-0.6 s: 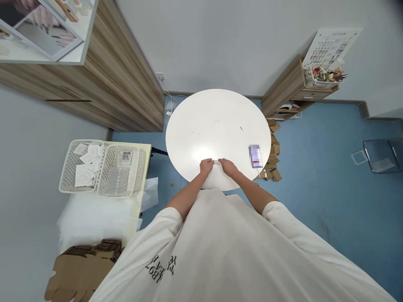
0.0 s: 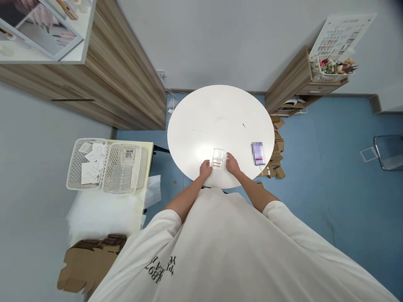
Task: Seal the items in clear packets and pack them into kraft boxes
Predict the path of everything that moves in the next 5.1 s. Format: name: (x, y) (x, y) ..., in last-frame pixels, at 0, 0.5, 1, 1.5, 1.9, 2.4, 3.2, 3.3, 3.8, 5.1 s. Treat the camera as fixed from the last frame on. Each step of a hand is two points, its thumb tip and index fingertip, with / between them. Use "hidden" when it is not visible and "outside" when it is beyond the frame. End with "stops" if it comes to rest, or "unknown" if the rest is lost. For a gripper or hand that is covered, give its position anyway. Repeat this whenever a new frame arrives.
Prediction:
small clear hinged plastic case: (217, 160) (217, 155) (217, 151) stops
card of pink press-on nails: hidden hidden hidden hidden hidden hidden hidden hidden (43, 183) (155, 159)
left hand: (212, 168)/(210, 161) (214, 169)/(215, 162) (212, 167)/(211, 161) (194, 171)/(195, 166) (172, 171)/(172, 166) (113, 178)/(114, 171) (88, 178)/(86, 172) (87, 178)/(85, 172) (65, 177)/(71, 174) (163, 156)/(163, 153)
right hand: (228, 160)/(226, 154) (223, 167)/(221, 162) (224, 166)/(223, 160) (213, 164)/(209, 160) (186, 163)/(182, 161) (129, 170)/(126, 169) (93, 175)/(89, 176) (93, 175)/(90, 176) (84, 175)/(83, 176) (169, 157)/(173, 155)

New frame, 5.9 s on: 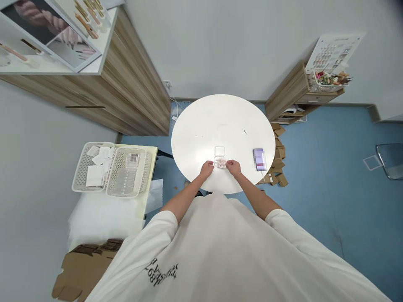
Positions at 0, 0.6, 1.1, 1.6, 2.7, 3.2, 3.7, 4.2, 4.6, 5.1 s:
small clear hinged plastic case: (220, 155) (220, 155) (219, 157) (217, 158) (215, 160) (215, 160) (200, 157) (192, 155) stops
card of pink press-on nails: (221, 163) (219, 159) (218, 159) (218, 159) (215, 160) (215, 160) (199, 157) (192, 155) stops
left hand: (214, 167)/(214, 163) (217, 167)/(216, 160) (215, 157)/(214, 151) (214, 156)/(212, 150) (209, 169)/(213, 162) (208, 178)/(215, 168) (195, 175)/(199, 165) (187, 176)/(192, 163) (186, 182)/(191, 166) (193, 187)/(194, 175)
right hand: (227, 164)/(226, 164) (225, 162)/(223, 161) (226, 154)/(225, 152) (222, 152)/(222, 151) (220, 168)/(220, 161) (218, 176)/(217, 164) (202, 173)/(202, 161) (195, 173)/(196, 159) (197, 180)/(202, 167) (214, 187)/(218, 176)

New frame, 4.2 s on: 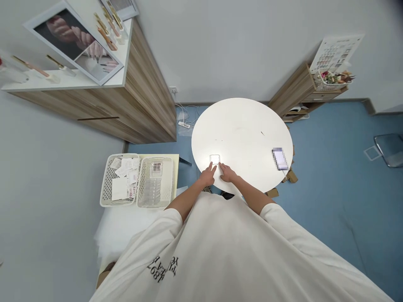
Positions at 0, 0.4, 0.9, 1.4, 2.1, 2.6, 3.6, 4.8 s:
thin white foam wrapping sheet: hidden hidden hidden hidden hidden hidden (141, 238) (143, 247)
left hand: (215, 181)/(217, 167) (214, 187)/(216, 170) (223, 191)/(221, 179) (228, 209)/(223, 197) (191, 230)/(186, 219) (159, 240)/(154, 231) (152, 243)/(150, 231) (157, 256)/(157, 244)
right hand: (222, 177)/(220, 163) (225, 184)/(226, 171) (243, 190)/(245, 178) (244, 201)/(242, 191) (205, 217)/(202, 206) (177, 236)/(174, 226) (166, 239)/(164, 230) (162, 235)/(161, 229)

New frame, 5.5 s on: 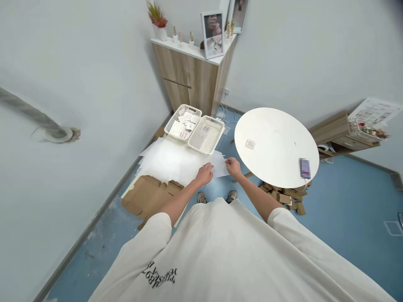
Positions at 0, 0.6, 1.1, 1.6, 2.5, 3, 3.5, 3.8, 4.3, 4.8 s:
small clear hinged plastic case: (251, 144) (251, 144) (251, 144) (251, 144) (251, 144) (251, 144) (251, 144) (252, 144) (252, 143) (267, 148)
card of pink press-on nails: (251, 144) (251, 144) (251, 144) (251, 144) (251, 144) (251, 144) (251, 144) (252, 144) (251, 144) (264, 150)
thin white foam wrapping sheet: (207, 166) (240, 163) (263, 161) (269, 158) (266, 155) stops
left hand: (211, 173)/(214, 167) (245, 165)/(246, 161) (264, 165)/(264, 162) (266, 165)/(266, 162) (261, 162)/(262, 161) (264, 166)/(264, 162) (258, 154)/(259, 151) (252, 147)/(253, 145) (249, 143)/(253, 143) (263, 151)/(266, 148)
right hand: (229, 164)/(226, 163) (267, 158)/(262, 157) (285, 156)/(279, 154) (286, 156)/(286, 148) (279, 164)/(276, 155) (278, 164)/(275, 157) (275, 166)/(272, 161) (275, 166)/(272, 162) stops

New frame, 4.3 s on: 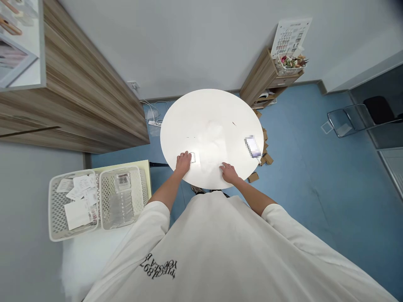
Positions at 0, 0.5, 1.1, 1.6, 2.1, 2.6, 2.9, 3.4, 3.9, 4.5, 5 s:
small clear hinged plastic case: (191, 157) (207, 158) (216, 156) (216, 156) (216, 158) (216, 158) (216, 158) (222, 158) (218, 168) (216, 158) hidden
card of pink press-on nails: (191, 157) (206, 158) (215, 156) (215, 157) hidden hidden hidden hidden hidden hidden hidden
left hand: (187, 162)/(191, 157) (204, 165)/(205, 158) (214, 162)/(216, 156) (213, 164)/(215, 157) (211, 169)/(212, 166) (209, 164)/(211, 161) (214, 170)/(218, 166) (212, 165)/(215, 159) (216, 173)/(216, 167) (214, 164)/(215, 156) (212, 165)/(212, 154)
right hand: (224, 173)/(220, 167) (226, 173)/(223, 167) (226, 171)/(222, 168) (226, 169)/(222, 168) (226, 167)/(223, 164) (224, 161)/(224, 163) (223, 158)/(223, 161) (228, 159)/(224, 154) (223, 171)/(218, 169) (218, 158)/(215, 156) (219, 154)/(218, 149)

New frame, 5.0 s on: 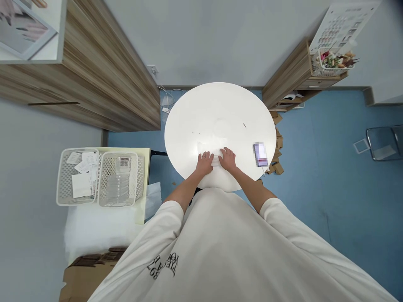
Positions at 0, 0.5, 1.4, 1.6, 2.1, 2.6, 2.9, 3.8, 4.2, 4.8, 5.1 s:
left hand: (211, 166)/(214, 155) (211, 169)/(216, 158) (210, 174)/(216, 165) (208, 174)/(215, 166) (203, 171)/(202, 164) (205, 165)/(198, 164) (205, 164)/(199, 163) (214, 165)/(216, 162) (210, 171)/(214, 162) (214, 173)/(215, 166) (213, 171)/(214, 166)
right hand: (221, 157)/(221, 151) (223, 162)/(229, 159) (222, 162)/(221, 161) (218, 163)/(216, 162) (216, 166)/(214, 160) (215, 165)/(213, 160) (215, 165)/(213, 160) (221, 169)/(216, 161) (221, 170)/(215, 163) (220, 171)/(216, 165) (217, 169)/(215, 166)

